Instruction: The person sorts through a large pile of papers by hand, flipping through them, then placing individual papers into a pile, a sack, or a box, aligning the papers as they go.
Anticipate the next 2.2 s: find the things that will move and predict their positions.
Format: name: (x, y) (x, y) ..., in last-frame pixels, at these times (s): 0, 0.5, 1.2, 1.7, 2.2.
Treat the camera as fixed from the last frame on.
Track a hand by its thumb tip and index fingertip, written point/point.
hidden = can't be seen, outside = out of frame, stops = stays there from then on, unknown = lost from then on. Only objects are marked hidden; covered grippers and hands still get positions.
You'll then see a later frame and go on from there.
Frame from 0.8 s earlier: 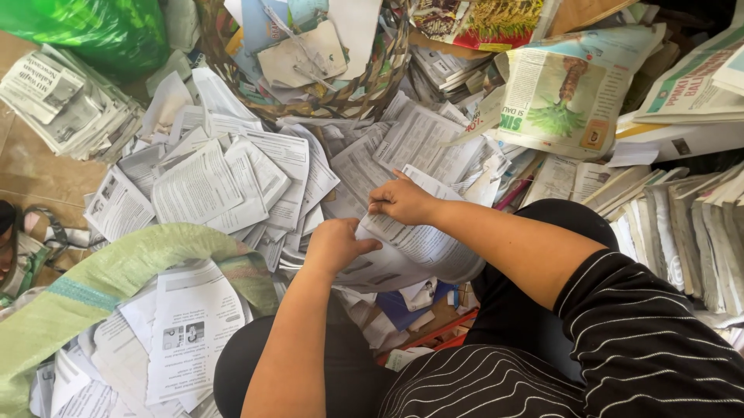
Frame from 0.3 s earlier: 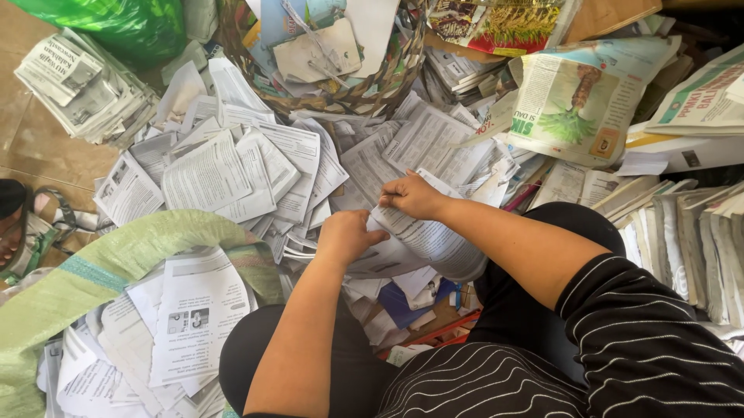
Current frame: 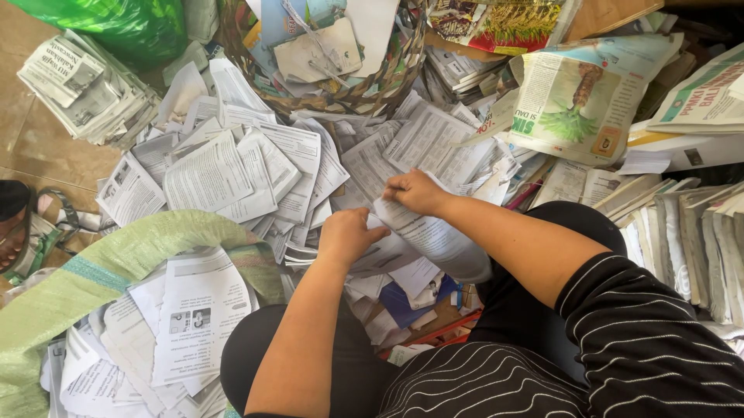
white printed sheet: (437, 236) (417, 225) (406, 191) (481, 157) hidden
bundle of printed papers: (384, 254) (353, 211) (343, 208) (369, 244) (358, 264)
left hand: (388, 233)/(362, 229) (362, 210)/(339, 216) (349, 206)/(329, 212) (366, 224)/(344, 218) (374, 243)/(365, 231)
right hand: (387, 193)/(389, 196) (412, 201)/(412, 191) (425, 178)/(422, 172) (494, 107)/(489, 98) unknown

